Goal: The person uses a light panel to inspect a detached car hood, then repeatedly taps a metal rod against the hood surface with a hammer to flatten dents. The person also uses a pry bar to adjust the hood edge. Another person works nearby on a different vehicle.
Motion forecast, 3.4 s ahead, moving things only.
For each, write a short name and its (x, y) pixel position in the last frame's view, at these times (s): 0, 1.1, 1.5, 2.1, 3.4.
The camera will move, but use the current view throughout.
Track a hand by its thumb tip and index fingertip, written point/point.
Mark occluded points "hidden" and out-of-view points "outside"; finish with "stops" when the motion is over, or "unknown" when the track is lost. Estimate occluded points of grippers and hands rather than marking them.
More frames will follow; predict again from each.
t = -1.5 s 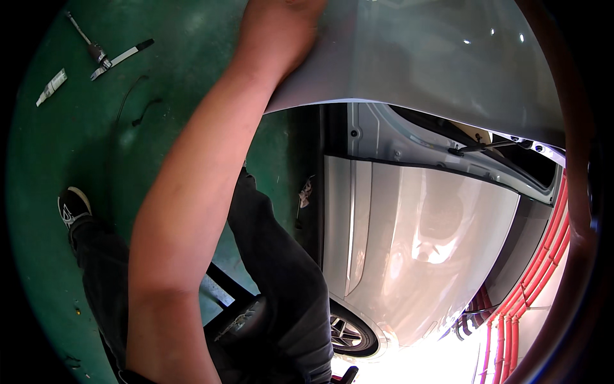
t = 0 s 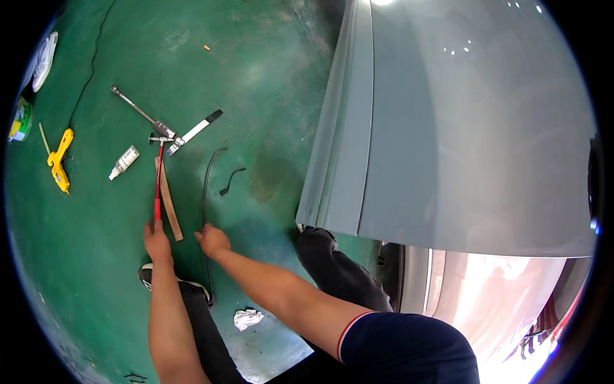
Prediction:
long dark metal pry rod: (204, 226) (245, 283) (345, 367) hidden (526, 277)
left hand: (157, 219)/(150, 219) (199, 245)/(219, 229) outside unknown
right hand: (202, 230)/(214, 228) (242, 286)/(240, 280) (310, 317)/(308, 304) (400, 366)/(407, 359) (515, 302)/(518, 299)

